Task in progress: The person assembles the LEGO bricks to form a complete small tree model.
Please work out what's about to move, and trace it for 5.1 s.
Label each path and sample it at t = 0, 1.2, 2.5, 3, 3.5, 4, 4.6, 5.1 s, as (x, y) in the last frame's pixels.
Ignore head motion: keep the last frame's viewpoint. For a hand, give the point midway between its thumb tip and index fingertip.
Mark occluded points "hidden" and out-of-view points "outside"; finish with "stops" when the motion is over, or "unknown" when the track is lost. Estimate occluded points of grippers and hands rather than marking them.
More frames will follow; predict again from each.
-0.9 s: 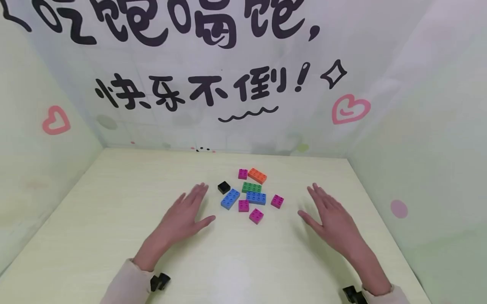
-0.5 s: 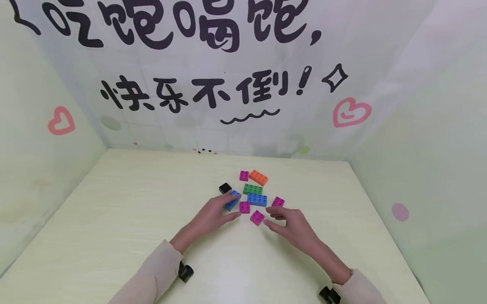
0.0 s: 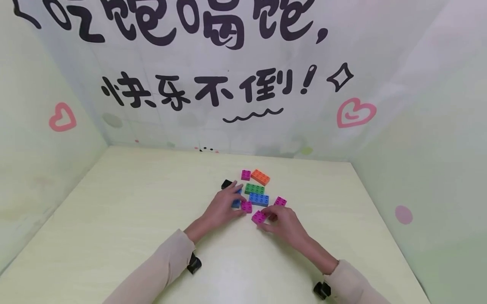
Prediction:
magenta square brick: (246, 207) (252, 224) (250, 226) stops
magenta square brick: (259, 218) (253, 218) (250, 220) (250, 220) (250, 220) (249, 223) stops
magenta square brick: (280, 202) (280, 202) (282, 203) (281, 203) (260, 208) (253, 216) stops
left hand: (247, 209) (255, 223) (251, 226) (251, 226) (251, 225) (251, 225) (252, 225) (250, 221)
right hand: (260, 222) (256, 224) (286, 202) (286, 205) (266, 210) (257, 219) stops

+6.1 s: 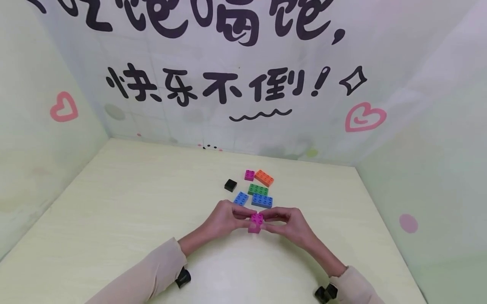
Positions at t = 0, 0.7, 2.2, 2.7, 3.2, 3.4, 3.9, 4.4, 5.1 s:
blue rectangular brick: (240, 199) (240, 202) (247, 214) stops
left hand: (257, 222) (243, 201) (255, 218) stops

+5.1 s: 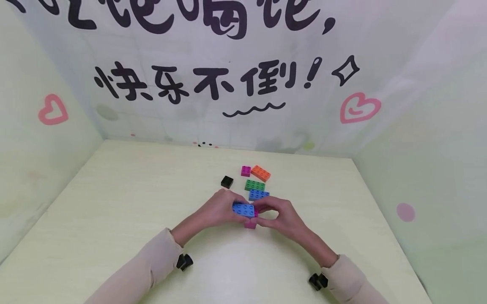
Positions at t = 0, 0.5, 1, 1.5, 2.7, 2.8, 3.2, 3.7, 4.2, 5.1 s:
blue rectangular brick: (259, 195) (259, 195) (259, 195) (259, 195) (260, 198) (260, 198) (261, 197) (269, 205) (265, 213) (265, 214)
right hand: (254, 215) (253, 216) (254, 216) (254, 217) (264, 202) (262, 202) (266, 202) (274, 208) (269, 215) (269, 217)

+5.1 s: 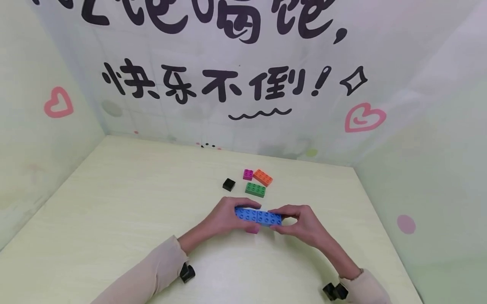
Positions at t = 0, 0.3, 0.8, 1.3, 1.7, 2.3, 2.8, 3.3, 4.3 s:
green rectangular brick: (255, 190) (255, 190) (255, 190) (255, 190) (255, 190) (257, 191) (258, 192) (258, 192) (251, 214)
left hand: (261, 219) (262, 218) (262, 220) (259, 214) (253, 180) (260, 186) (259, 190) (258, 193) (251, 217)
right hand: (272, 222) (272, 222) (272, 222) (262, 222) stops

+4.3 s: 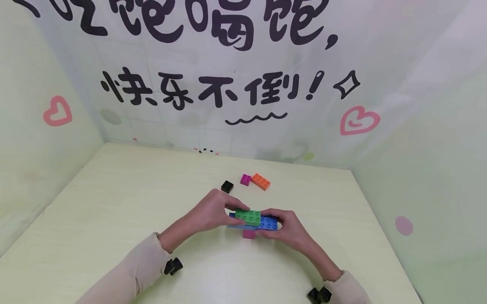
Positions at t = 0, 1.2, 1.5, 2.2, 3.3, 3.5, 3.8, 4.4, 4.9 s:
magenta square brick: (248, 236) (249, 234) (249, 234) (247, 237) (238, 238) (239, 238) (239, 238) (246, 236) (248, 236)
black square brick: (227, 187) (227, 187) (227, 187) (227, 187) (222, 187) (222, 186) (230, 183) (267, 207) (265, 219)
left hand: (248, 220) (246, 219) (247, 219) (250, 225) (244, 229) (244, 228) (244, 228) (248, 227) (250, 226)
right hand: (258, 225) (261, 220) (261, 220) (261, 220) (222, 189) (224, 189) (231, 185) (270, 208) (266, 218)

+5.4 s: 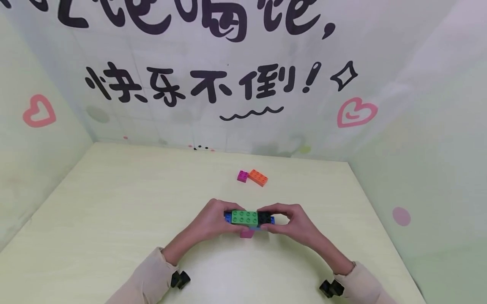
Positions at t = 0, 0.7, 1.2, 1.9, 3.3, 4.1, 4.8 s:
orange rectangular brick: (258, 177) (258, 177) (258, 177) (258, 177) (261, 181) (254, 212) (254, 217)
right hand: (262, 221) (260, 224) (261, 224) (265, 176) (271, 183) (266, 213) (264, 220)

